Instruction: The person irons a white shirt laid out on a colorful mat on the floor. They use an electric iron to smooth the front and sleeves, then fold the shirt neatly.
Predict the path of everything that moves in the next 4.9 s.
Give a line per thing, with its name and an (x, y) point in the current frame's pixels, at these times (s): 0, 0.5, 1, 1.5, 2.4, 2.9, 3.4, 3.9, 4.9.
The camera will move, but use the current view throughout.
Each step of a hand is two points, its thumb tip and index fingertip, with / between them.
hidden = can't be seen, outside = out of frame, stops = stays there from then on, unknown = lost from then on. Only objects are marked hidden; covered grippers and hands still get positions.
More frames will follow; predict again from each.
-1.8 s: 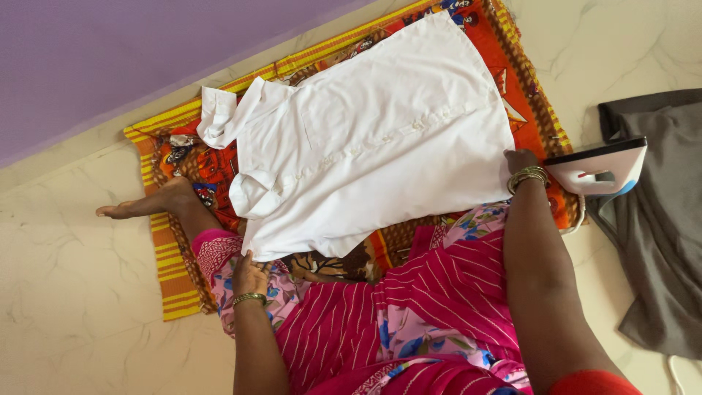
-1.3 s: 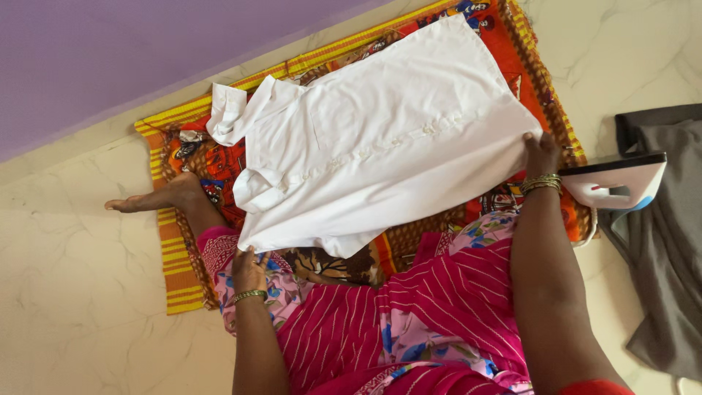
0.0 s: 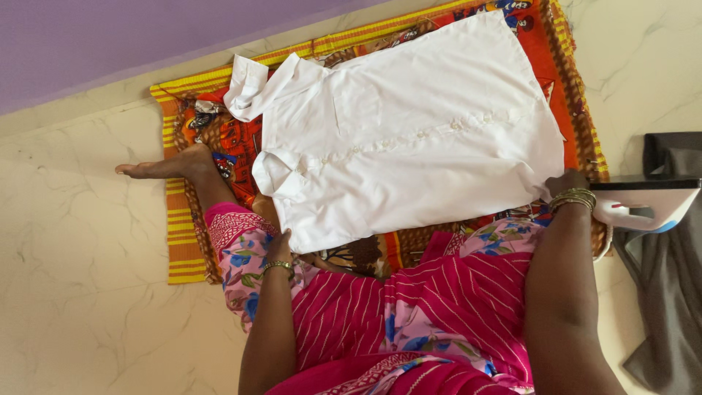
white long-sleeved shirt: (404, 137) (406, 134) (436, 191) (428, 338) (396, 174) (386, 156) (380, 150) (377, 152) (395, 158)
left hand: (287, 225)/(292, 227) (244, 212)/(234, 203) (167, 288)/(164, 263) (88, 340)/(93, 314) (226, 156)/(217, 150) (223, 105)/(210, 106) (241, 99)/(230, 99) (288, 145)/(270, 127) (297, 237)/(273, 233)
right hand: (545, 178)/(560, 175) (596, 125)/(603, 122) outside outside (595, 81)/(603, 78) (557, 47)/(562, 42) (506, 20)/(514, 14) (497, 64)/(492, 55) (525, 196)/(544, 198)

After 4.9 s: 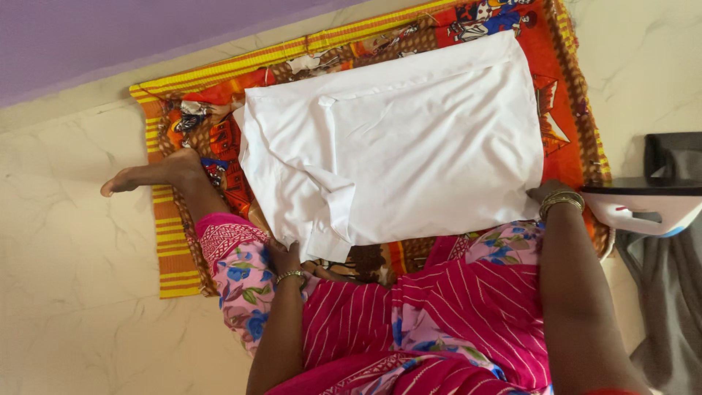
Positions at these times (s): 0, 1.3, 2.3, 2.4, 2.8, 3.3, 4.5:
white long-sleeved shirt: (395, 154) (386, 156) (387, 146) (389, 144) (384, 144) (383, 151) (388, 145)
left hand: (297, 237)/(271, 233) (284, 216)/(273, 203) (264, 186)/(265, 192) (251, 195)/(256, 203) (160, 261)/(172, 261) (240, 286)/(231, 288) (302, 276)/(299, 263)
right hand: (524, 188)/(542, 189) (427, 201)/(428, 183) (389, 211)/(389, 199) (389, 210)/(389, 199) (390, 207)/(390, 196) (389, 209)/(388, 199) (359, 185)/(351, 175)

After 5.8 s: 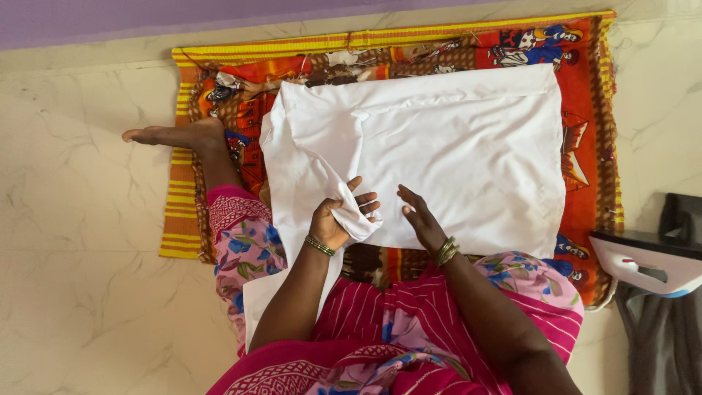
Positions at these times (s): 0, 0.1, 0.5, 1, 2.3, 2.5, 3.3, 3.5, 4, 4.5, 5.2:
white long-sleeved shirt: (417, 165) (413, 166) (407, 167) (413, 168) (411, 171) (410, 166) (420, 168) (420, 167) (417, 149) (412, 141) (405, 151)
left hand: (338, 204)/(359, 182) (338, 201)/(360, 177) (340, 214)/(353, 220) (345, 211)/(361, 205) (323, 212)/(324, 210) (302, 183)/(296, 178) (281, 101)/(276, 104) (277, 102)/(269, 98) (390, 240)/(384, 195) (399, 184)/(400, 168) (360, 122)/(362, 112)
right hand: (401, 211)/(400, 190) (402, 206)/(388, 194) (395, 229)/(394, 203) (395, 234)/(396, 202) (405, 271)/(406, 259) (406, 260)/(401, 241) (430, 247)/(421, 247) (429, 250)/(421, 247) (414, 221)/(408, 206) (529, 105)/(529, 98) (561, 80)/(558, 73)

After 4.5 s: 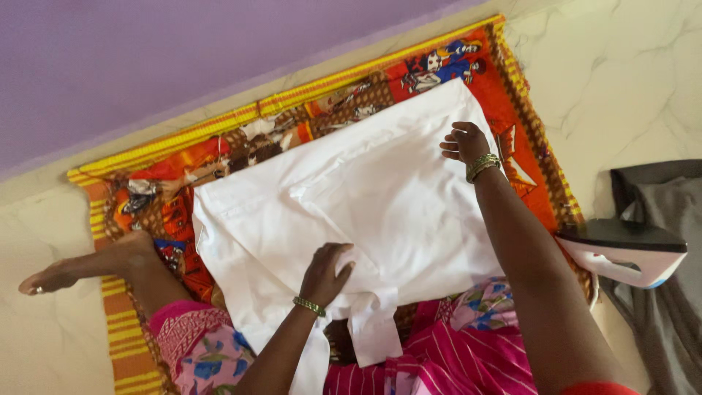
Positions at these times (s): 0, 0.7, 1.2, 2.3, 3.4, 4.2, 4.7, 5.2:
white long-sleeved shirt: (351, 214) (349, 215) (350, 222) (357, 210) (346, 225) (351, 240) stops
left hand: (352, 264)/(348, 246) (292, 200)/(290, 189) (294, 211)/(284, 192) (271, 179)/(253, 165) (235, 266)/(236, 258) (287, 306)/(280, 306) (295, 310)/(297, 309) (299, 309)/(300, 313)
right hand: (453, 135)/(451, 127) (474, 104)/(469, 97) (481, 134)/(475, 128) (318, 176)/(317, 147) (434, 193)/(440, 165) (365, 342)/(355, 331) (371, 388)/(367, 362) (367, 367)/(361, 358)

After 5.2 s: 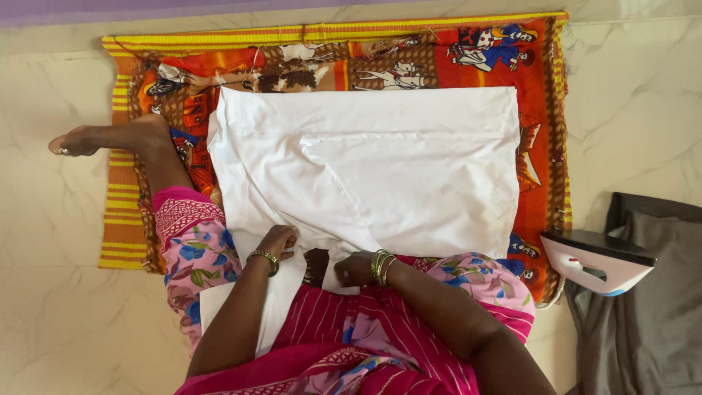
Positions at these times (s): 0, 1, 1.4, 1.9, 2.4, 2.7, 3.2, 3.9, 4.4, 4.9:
left hand: (297, 226)/(296, 231) (324, 274)/(313, 261) (298, 207)/(292, 194) (301, 210)/(297, 202) (266, 111)/(253, 96) (252, 105)/(245, 87) (202, 113)/(206, 108) (221, 128)/(221, 118) (214, 124)/(216, 129) (223, 119)/(236, 132)
right hand: (346, 289)/(342, 281) (347, 285)/(349, 280) (448, 174)/(441, 170) (503, 152)/(512, 150) (499, 157)/(514, 151) (500, 160)/(513, 159) (529, 146)/(533, 146) (498, 157)/(504, 158) (435, 186)/(426, 185) (497, 123)/(508, 119)

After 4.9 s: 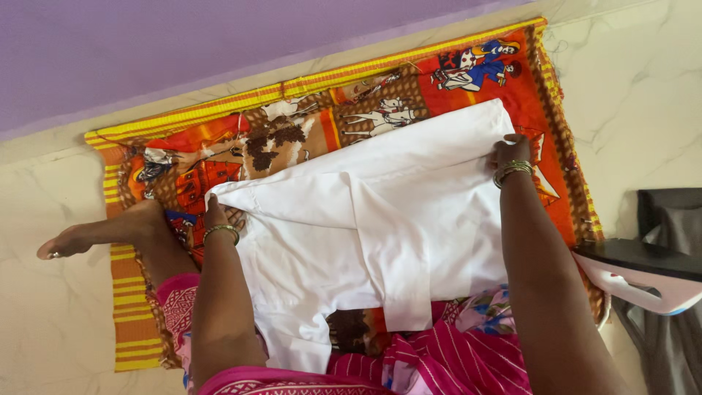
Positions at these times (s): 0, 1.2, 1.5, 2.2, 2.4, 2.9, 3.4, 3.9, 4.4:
left hand: (214, 193)/(229, 201) (230, 196)/(215, 181) (235, 207)/(214, 181) (236, 207)/(216, 196) (270, 221)/(256, 203) (343, 223)/(345, 214) (337, 218)/(324, 192) (330, 225)/(313, 200) (324, 255)/(305, 231)
right hand: (499, 142)/(510, 135) (458, 131)/(484, 107) (453, 137)/(476, 109) (416, 174)/(426, 141) (430, 214)/(433, 183) (467, 204)/(476, 185) (498, 175)/(508, 161) (490, 178)/(504, 161) (378, 310)/(374, 296)

